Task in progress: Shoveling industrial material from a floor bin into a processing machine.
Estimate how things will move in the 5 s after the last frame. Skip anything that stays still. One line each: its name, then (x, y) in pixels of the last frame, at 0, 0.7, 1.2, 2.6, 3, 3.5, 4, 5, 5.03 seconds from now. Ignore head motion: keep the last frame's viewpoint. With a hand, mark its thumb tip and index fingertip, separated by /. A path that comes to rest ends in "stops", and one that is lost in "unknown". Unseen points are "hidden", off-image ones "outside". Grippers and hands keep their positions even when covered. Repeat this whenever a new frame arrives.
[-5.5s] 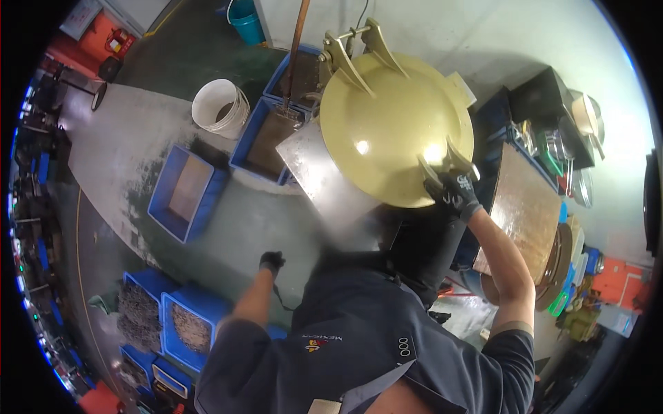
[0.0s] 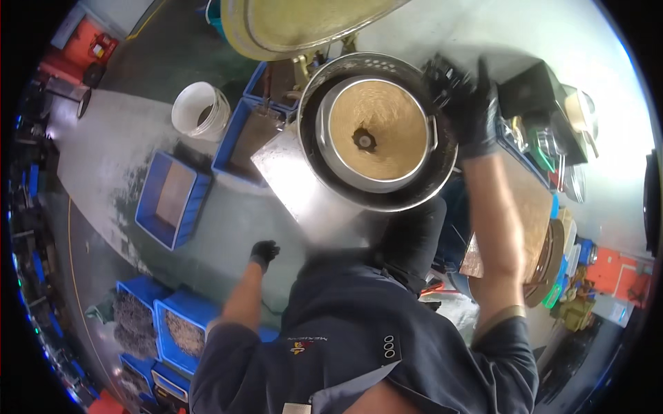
left hand: (270, 241)/(274, 242) (259, 237)/(263, 238) (255, 255)/(256, 254) (194, 248)/(195, 249) (189, 212)/(191, 216) (169, 181)/(172, 181) (148, 199)/(152, 198) (142, 209)/(147, 211) (143, 210)/(148, 211)
right hand: (481, 60)/(450, 50) (490, 248)/(491, 235) (431, 262)/(431, 254) (329, 286)/(334, 286) (340, 272)/(335, 274) (284, 278)/(281, 280) (281, 237)/(277, 242) (268, 220)/(265, 227) (269, 221)/(265, 228)

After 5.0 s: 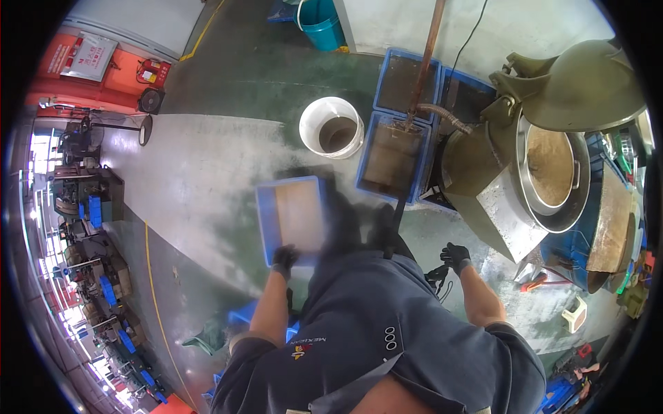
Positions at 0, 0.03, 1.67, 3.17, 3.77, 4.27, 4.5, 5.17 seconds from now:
metal shovel with wooden handle: (425, 62) (425, 62) (425, 62) (420, 33) (481, 55) (512, 254) (482, 330) (495, 380)
left hand: (288, 245)/(293, 245) (289, 246)/(293, 245) (319, 177)/(324, 173) (420, 39)/(421, 40) (454, 59)/(467, 46) (438, 221)/(443, 209) (434, 244)/(444, 237) (457, 329)/(464, 317)
right hand: (448, 243)/(443, 249) (448, 244)/(443, 250) (417, 304)/(408, 300) (319, 321)/(320, 324) (435, 307)/(427, 308) (471, 343)/(491, 340) (482, 342)/(505, 332) (490, 385)/(491, 389)

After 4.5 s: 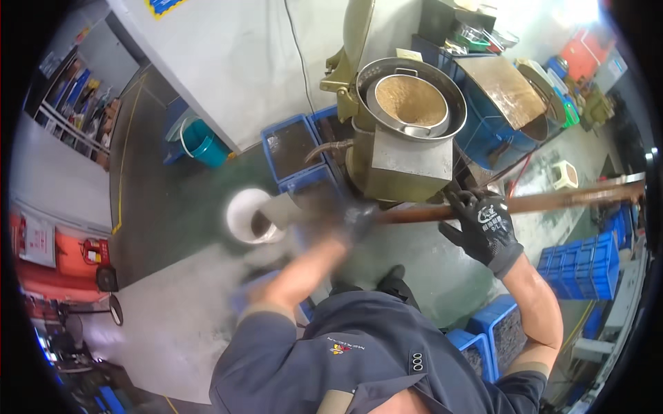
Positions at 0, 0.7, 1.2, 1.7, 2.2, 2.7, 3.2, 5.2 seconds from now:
metal shovel with wooden handle: (430, 213) (484, 250) (498, 242) (526, 184) (499, 80) (482, 119) (494, 119) (490, 109)
left hand: (371, 222)/(374, 211) (442, 253)/(431, 237) (487, 216)/(489, 216) (538, 166)/(540, 169) (505, 79)/(512, 77) (489, 105)/(495, 108) (487, 132)/(495, 135) (390, 274)/(391, 272)
right hand: (451, 225)/(457, 200) (541, 274)/(546, 275) (545, 291)/(548, 290) (588, 262)/(590, 259) (501, 141)/(501, 132) (559, 131)/(562, 125) (546, 133)/(552, 134) (556, 117)/(554, 111)

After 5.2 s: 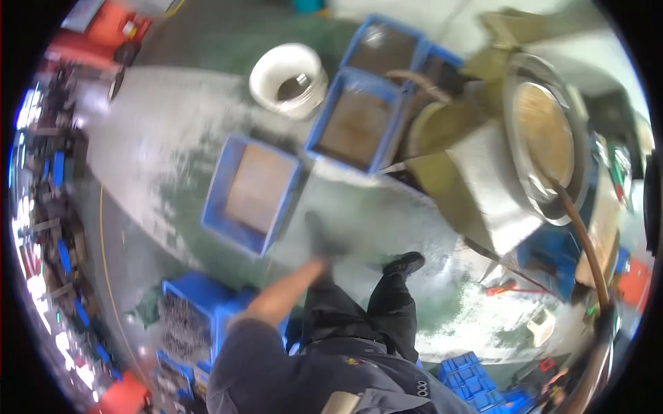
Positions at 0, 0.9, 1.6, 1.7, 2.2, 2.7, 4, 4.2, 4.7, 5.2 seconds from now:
metal shovel with wooden handle: (587, 246) (596, 282) (618, 276) (618, 256) (593, 279) (583, 291) (580, 272) (576, 277) stops
left hand: (366, 254)/(368, 253) (582, 211)/(584, 224) (595, 222)/(599, 227) (594, 225)/(598, 231) (580, 244)/(582, 249) (569, 251)/(567, 254) (566, 223)/(568, 232) (559, 225)/(563, 231) (562, 232)/(566, 238) (564, 229)/(565, 235)

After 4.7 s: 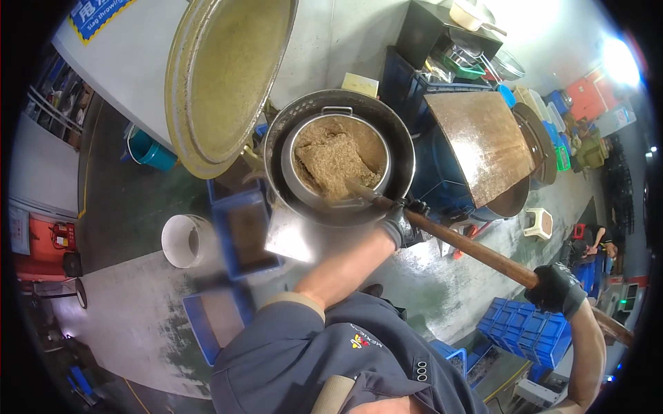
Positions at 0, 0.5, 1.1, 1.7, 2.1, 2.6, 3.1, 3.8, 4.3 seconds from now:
metal shovel with wooden handle: (440, 232) (438, 233) (454, 237) (472, 252) (376, 321) (289, 347) (303, 356) (358, 310) (399, 223)
left hand: (408, 199)/(415, 201) (407, 195)/(412, 200) (425, 198)/(433, 201) (429, 205)/(440, 209) (318, 283)/(331, 276) (261, 339)/(264, 337) (261, 353)/(263, 352) (370, 328)/(372, 317) (318, 227)/(320, 219)
right hand: (532, 297)/(537, 295) (525, 299)/(531, 297) (535, 310)/(541, 310) (566, 299)/(570, 298) (511, 338)/(516, 332) (335, 354)/(339, 347) (318, 355)/(319, 354) (434, 339)/(437, 334) (454, 305)/(456, 307)

